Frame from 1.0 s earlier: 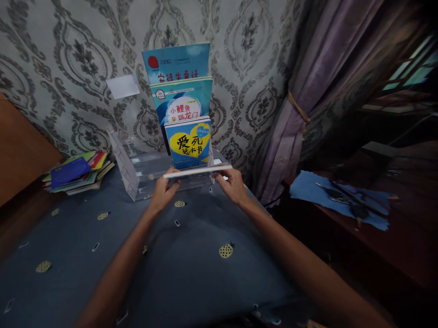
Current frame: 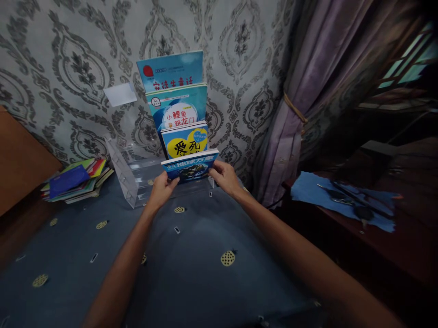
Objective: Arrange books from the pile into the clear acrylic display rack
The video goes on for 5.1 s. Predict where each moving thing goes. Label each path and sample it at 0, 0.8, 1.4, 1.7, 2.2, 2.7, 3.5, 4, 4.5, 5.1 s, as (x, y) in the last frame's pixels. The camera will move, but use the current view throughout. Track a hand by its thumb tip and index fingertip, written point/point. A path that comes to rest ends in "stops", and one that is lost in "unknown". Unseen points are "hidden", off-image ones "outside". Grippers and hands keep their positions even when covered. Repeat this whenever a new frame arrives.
blue book with Earth cover: (191, 168) (191, 168) (192, 170) (192, 170) (193, 171) (194, 170) (193, 170) (192, 172) (193, 172) (197, 177)
left hand: (178, 177)/(177, 177) (176, 172)/(176, 176) (175, 173)/(174, 177) (175, 172)/(173, 176) (174, 170)/(170, 172) (173, 169)/(169, 169) (171, 168)/(172, 172) (171, 167)/(173, 174) (175, 164)/(171, 164) (124, 171)/(138, 156)
right hand: (209, 169)/(206, 172) (211, 164)/(207, 161) (210, 164)/(207, 163) (210, 163)/(208, 161) (209, 162)/(208, 160) (209, 162)/(208, 159) (208, 161)/(207, 161) (208, 158)/(208, 164) (212, 155)/(212, 153) (222, 169)/(221, 163)

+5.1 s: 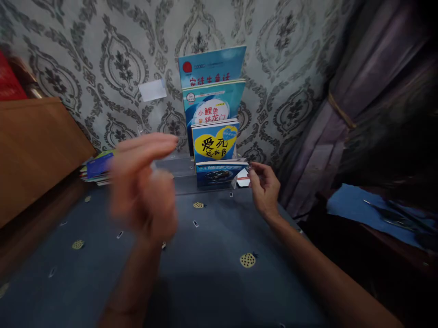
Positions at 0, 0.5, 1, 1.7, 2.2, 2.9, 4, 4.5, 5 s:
thin dark blue booklet: (99, 165) (99, 165) (99, 165) (98, 167) (131, 236) (196, 244) (224, 252) stops
right hand: (250, 169)/(249, 164) (221, 202)/(216, 195) (207, 216)/(200, 215) (207, 213)/(202, 215) (206, 214)/(201, 216) (208, 212)/(203, 213) (204, 230)/(197, 221) (215, 220)/(212, 210) (225, 213)/(214, 203)

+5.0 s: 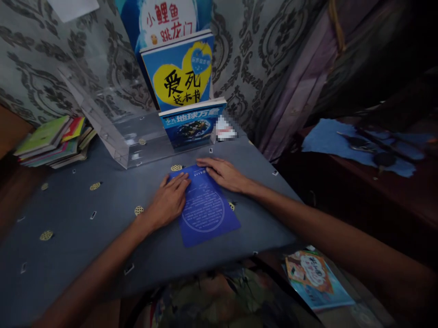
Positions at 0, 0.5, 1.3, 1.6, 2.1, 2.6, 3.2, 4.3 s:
thin dark blue booklet: (205, 206) (201, 200) (204, 207) (201, 203) (204, 206) (202, 204) (202, 206) (190, 190)
left hand: (184, 193)/(192, 183) (209, 220)/(232, 219) (169, 184)/(179, 180) (171, 185)/(179, 182) (188, 206)/(182, 182) (188, 206)/(182, 181) (188, 183)/(178, 173) (156, 185)/(164, 183)
right hand: (206, 170)/(193, 162) (204, 174)/(194, 163) (191, 192)/(174, 187) (194, 225)/(171, 223) (223, 257)/(193, 249) (241, 235)/(221, 228) (212, 214)/(212, 178) (224, 191)/(211, 192)

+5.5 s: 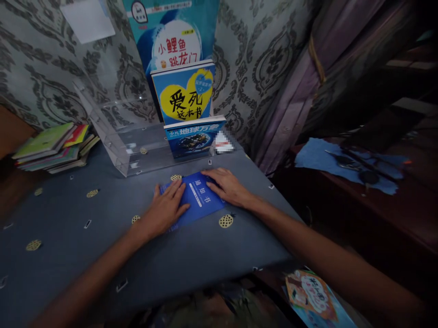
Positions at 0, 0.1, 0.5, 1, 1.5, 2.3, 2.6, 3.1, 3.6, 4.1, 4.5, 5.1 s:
thin dark blue booklet: (192, 200) (189, 199) (189, 200) (191, 199) (190, 198) (188, 200) (189, 199) (191, 205) (201, 178) (195, 140) (192, 132) (191, 137)
left hand: (188, 202)/(186, 185) (195, 202)/(194, 184) (171, 203)/(170, 186) (206, 199)/(209, 185) (214, 222)/(225, 211) (160, 210)/(162, 198) (169, 195)/(162, 186) (169, 198)/(163, 196) (170, 182)/(177, 178) (175, 146)/(177, 151) (171, 133)/(174, 139) (170, 142)/(169, 145)
right hand: (207, 182)/(199, 173) (206, 185)/(198, 175) (206, 183)/(198, 174) (211, 171)/(202, 166) (209, 178)/(201, 168) (204, 188)/(196, 177) (186, 213)/(179, 201) (186, 246)/(173, 218) (217, 194)/(202, 185) (218, 143)/(208, 140) (208, 123)/(203, 124) (210, 137)/(208, 137)

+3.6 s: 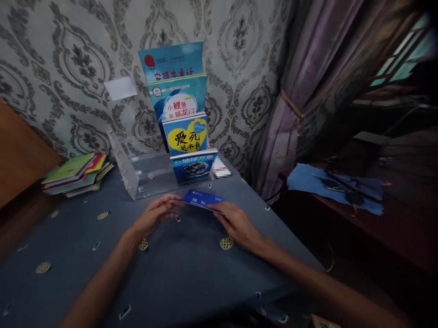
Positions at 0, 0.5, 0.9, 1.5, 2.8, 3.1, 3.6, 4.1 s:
thin dark blue booklet: (202, 200) (197, 167) (195, 161) (193, 164) (192, 162) stops
left hand: (175, 203)/(181, 199) (180, 172)/(181, 176) (177, 162)/(179, 167) (175, 169)/(174, 171) (176, 165)/(173, 167) stops
right hand: (216, 215)/(203, 206) (213, 170)/(206, 167) (206, 154)/(202, 155) (209, 165)/(208, 165) (207, 162)/(206, 162) (207, 159)/(205, 156) stops

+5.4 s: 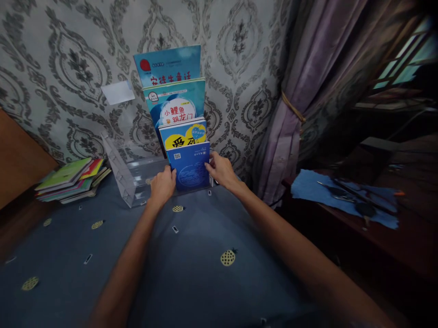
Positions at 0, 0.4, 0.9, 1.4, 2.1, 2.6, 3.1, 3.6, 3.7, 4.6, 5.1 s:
light green booklet: (64, 173) (64, 173) (64, 173) (64, 173) (64, 173) (64, 173) (61, 173) (64, 171) (65, 172) (59, 177) (69, 194)
left hand: (174, 171)/(171, 173) (172, 167)/(172, 173) (175, 168)/(172, 172) (177, 169)/(171, 173) (180, 173)/(172, 174) (156, 174)/(148, 182) (76, 180)/(67, 180) (85, 176)/(73, 180) (83, 178)/(72, 182) (62, 191)/(62, 192) (80, 208)/(85, 198)
right hand: (207, 164)/(206, 160) (209, 157)/(206, 163) (208, 158)/(206, 162) (209, 156)/(206, 157) (222, 149)/(214, 145) (194, 155)/(188, 157) (157, 245)/(152, 247) (159, 244)/(156, 248) stops

